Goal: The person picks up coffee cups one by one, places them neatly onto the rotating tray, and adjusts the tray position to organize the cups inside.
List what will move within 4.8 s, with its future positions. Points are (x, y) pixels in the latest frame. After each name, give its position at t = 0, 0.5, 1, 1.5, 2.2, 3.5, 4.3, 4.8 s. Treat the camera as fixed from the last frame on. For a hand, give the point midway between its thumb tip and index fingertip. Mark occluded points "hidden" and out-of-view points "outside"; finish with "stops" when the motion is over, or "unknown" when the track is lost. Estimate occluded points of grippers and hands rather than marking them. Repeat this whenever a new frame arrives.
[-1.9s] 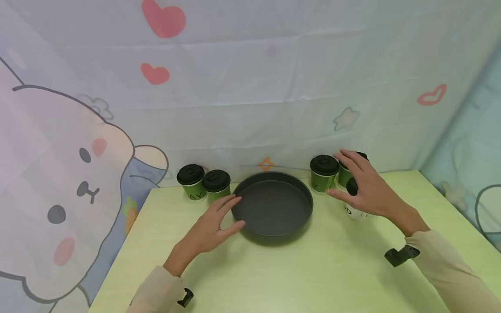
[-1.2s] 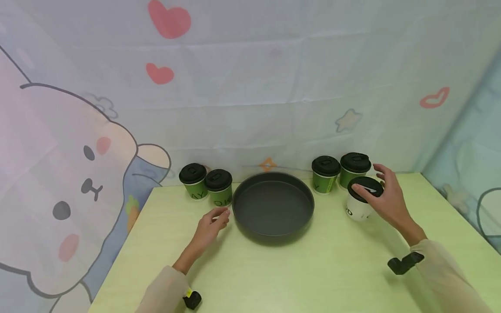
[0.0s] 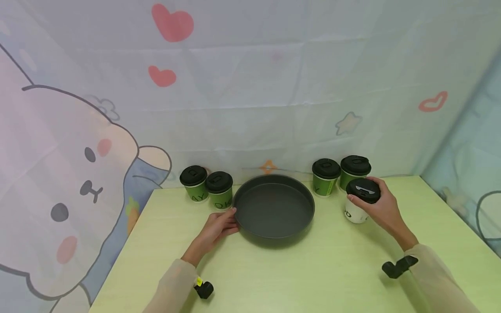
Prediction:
white coffee cup with black lid: (360, 201) (343, 188) (299, 188) (271, 203) (258, 213) (258, 214) (251, 211) (250, 208)
right hand: (351, 185) (333, 174) (292, 174) (263, 188) (249, 202) (305, 200) (306, 207) (306, 205)

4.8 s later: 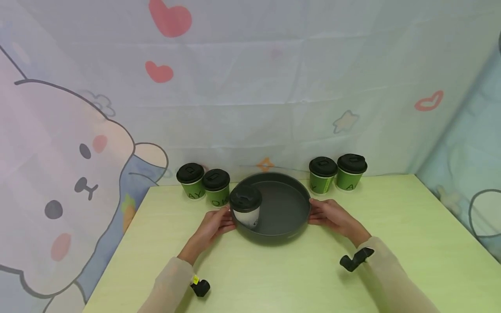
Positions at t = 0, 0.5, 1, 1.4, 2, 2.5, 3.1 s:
right hand: (302, 203) (302, 203) (307, 204) (319, 178) (314, 164) (312, 161) (308, 166)

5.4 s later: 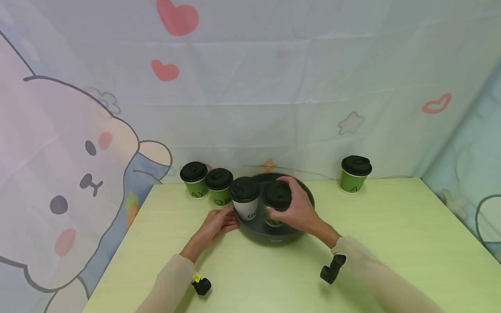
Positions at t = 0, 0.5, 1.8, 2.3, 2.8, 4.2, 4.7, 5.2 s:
white coffee cup with black lid: (245, 198) (245, 198) (245, 198) (245, 198) (245, 199) (247, 184) (251, 180) (253, 179)
green coffee cup with black lid: (276, 203) (267, 208) (265, 214) (267, 214) (267, 214) (253, 210) (249, 206) (247, 202)
right hand: (269, 192) (261, 198) (258, 204) (267, 192) (306, 191) (305, 203) (305, 206) (308, 208)

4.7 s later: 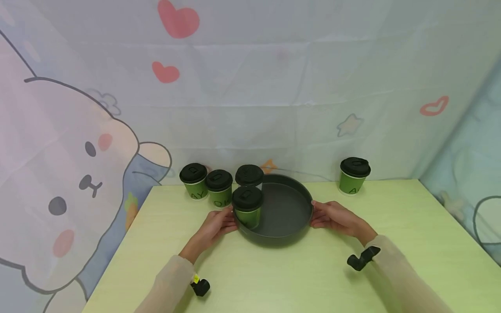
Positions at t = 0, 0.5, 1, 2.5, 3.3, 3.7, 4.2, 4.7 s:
green coffee cup with black lid: (354, 176) (354, 176) (354, 176) (352, 175) (340, 167) (321, 170) (294, 198) (281, 212)
right hand: (304, 207) (307, 209) (323, 175) (345, 163) (333, 156) (313, 159) (284, 185) (271, 199)

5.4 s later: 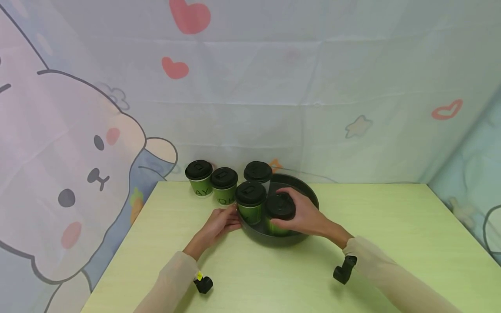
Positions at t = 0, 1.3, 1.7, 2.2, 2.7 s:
right hand: (270, 203) (305, 176) (307, 199) (309, 208) unknown

